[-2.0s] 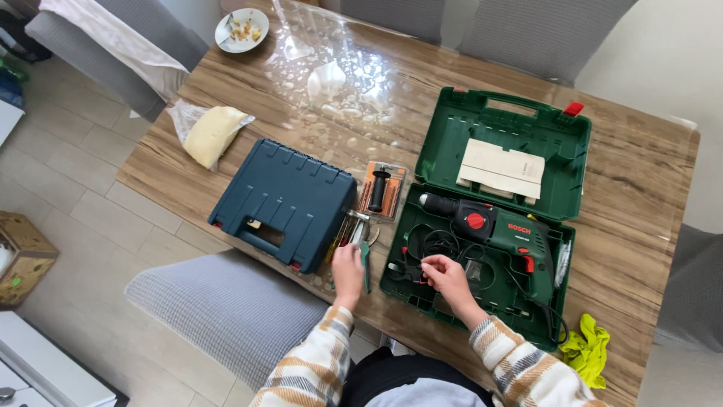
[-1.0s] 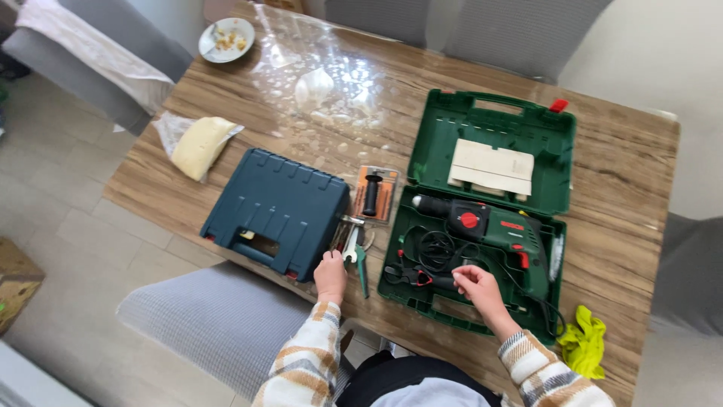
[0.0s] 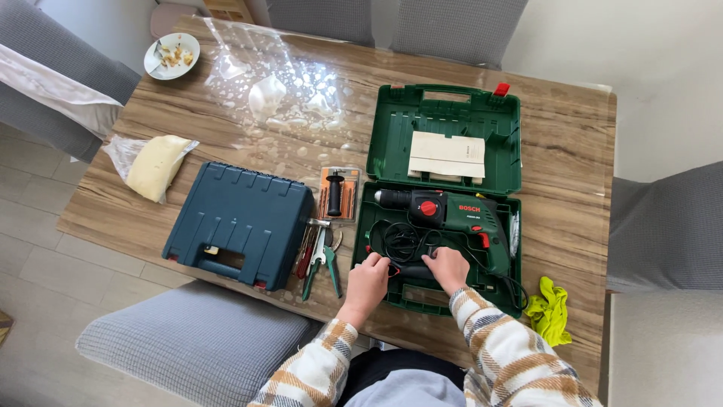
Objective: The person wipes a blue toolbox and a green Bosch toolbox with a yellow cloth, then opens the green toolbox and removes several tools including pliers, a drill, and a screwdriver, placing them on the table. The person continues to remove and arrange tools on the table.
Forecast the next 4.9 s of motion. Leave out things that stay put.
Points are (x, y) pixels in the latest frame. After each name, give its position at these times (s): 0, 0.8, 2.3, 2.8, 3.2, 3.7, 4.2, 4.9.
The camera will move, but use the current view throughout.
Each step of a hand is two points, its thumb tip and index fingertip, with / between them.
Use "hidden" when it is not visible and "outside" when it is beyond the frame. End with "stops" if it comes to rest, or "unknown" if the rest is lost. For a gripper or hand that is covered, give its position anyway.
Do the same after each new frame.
black drill side handle with ring clamp and red knob: (409, 271) (409, 271) (409, 271) (398, 266) (397, 266) (395, 266) (371, 235) (324, 188)
small clear plastic bag: (433, 252) (415, 252) (312, 263) hidden hidden hidden hidden hidden
left hand: (386, 268)/(388, 264) (399, 263)/(393, 254) (307, 261)/(301, 263) (350, 252)/(345, 247) (345, 250)/(350, 252) (330, 250)/(332, 250) (369, 252)/(368, 247) (325, 208)/(314, 203)
right hand: (424, 259)/(433, 263) (422, 250)/(420, 249) (415, 266)/(413, 263) (424, 275)/(420, 264) (417, 278)/(410, 259) (412, 279)/(407, 260) (384, 259)/(385, 241) (365, 258)/(364, 241)

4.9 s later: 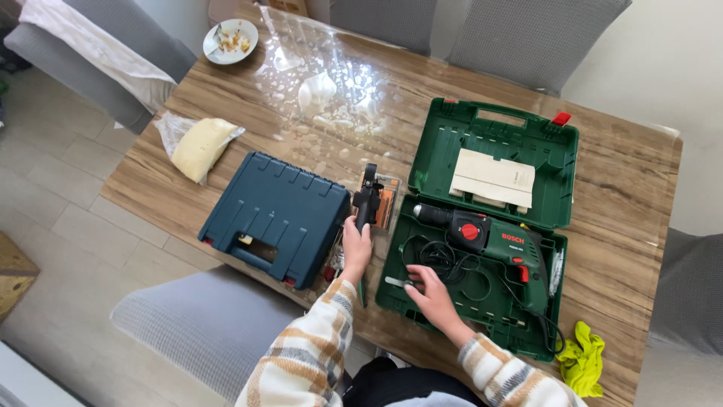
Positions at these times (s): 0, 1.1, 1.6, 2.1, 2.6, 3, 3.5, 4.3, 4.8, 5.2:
black drill side handle with ring clamp and red knob: (366, 201) (371, 184) (377, 192) stops
small flat silver wrench: (396, 283) (396, 283) (396, 283) (412, 296) (400, 278) (389, 262) (373, 265) (347, 271) stops
left hand: (367, 224)/(356, 217) (368, 212)/(359, 197) (377, 237)/(373, 222) (403, 295)/(406, 295) (404, 292)/(405, 294) (388, 269)/(389, 263) (346, 262)/(346, 259) (419, 272)/(421, 267) (461, 290)/(465, 290) (468, 291)/(471, 291)
right hand: (405, 286)/(406, 267) (430, 276)/(427, 269) (433, 291)/(428, 281) (431, 309)/(425, 301) (439, 317)/(433, 309) (434, 314)/(427, 307) (441, 313)/(434, 306) (473, 307)/(469, 299) (558, 285)/(563, 280) (558, 270)/(561, 249)

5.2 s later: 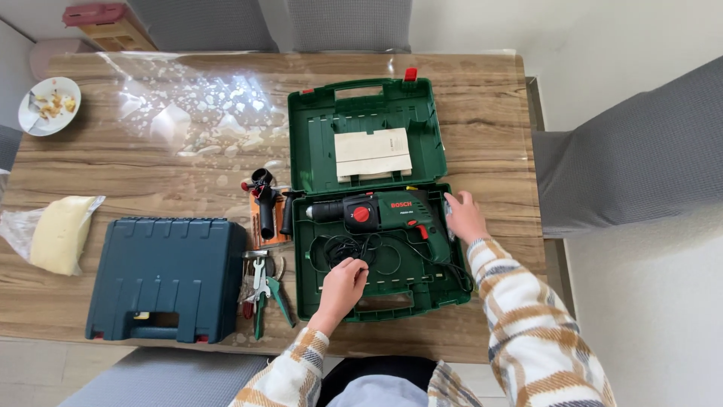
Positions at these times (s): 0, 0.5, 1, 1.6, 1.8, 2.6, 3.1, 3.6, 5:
clear plastic packet with white contents: (448, 217) (449, 219) (456, 216) (374, 254) (348, 265) (260, 248) (254, 226) stops
left hand: (364, 272)/(367, 270) (368, 271)/(370, 269) (375, 271)/(376, 268) (369, 259)/(369, 247) (347, 271)/(346, 260) (261, 263)/(244, 252) (262, 239)/(247, 229) (268, 231)/(262, 220) (335, 238)/(340, 233)
right hand: (448, 215)/(446, 196) (449, 212)/(450, 205) (465, 209)/(462, 203) (384, 242)/(387, 228) (360, 252)/(363, 229) (362, 258)/(364, 241) (368, 255)/(369, 241) (387, 229)/(389, 218) (402, 186)/(423, 178)

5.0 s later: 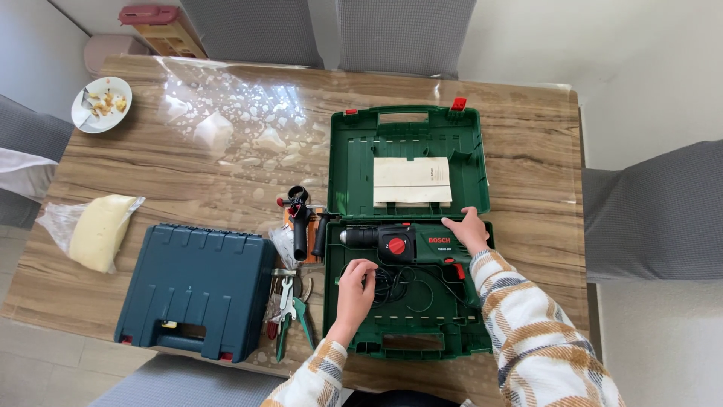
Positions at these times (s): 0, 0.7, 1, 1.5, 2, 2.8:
small yellow tool bit: hidden hidden (451, 237) (362, 298) (288, 303) hidden
left hand: (371, 274)/(378, 268) (371, 276)/(377, 272) (381, 277)/(386, 268) (355, 295)/(361, 289) (294, 304)/(291, 299) (285, 305)/(281, 303)
right hand: (442, 220)/(463, 213) (469, 217)/(466, 216) (459, 236)/(452, 230) (367, 304)/(359, 299) (364, 323)/(360, 317) (389, 321)/(384, 319)

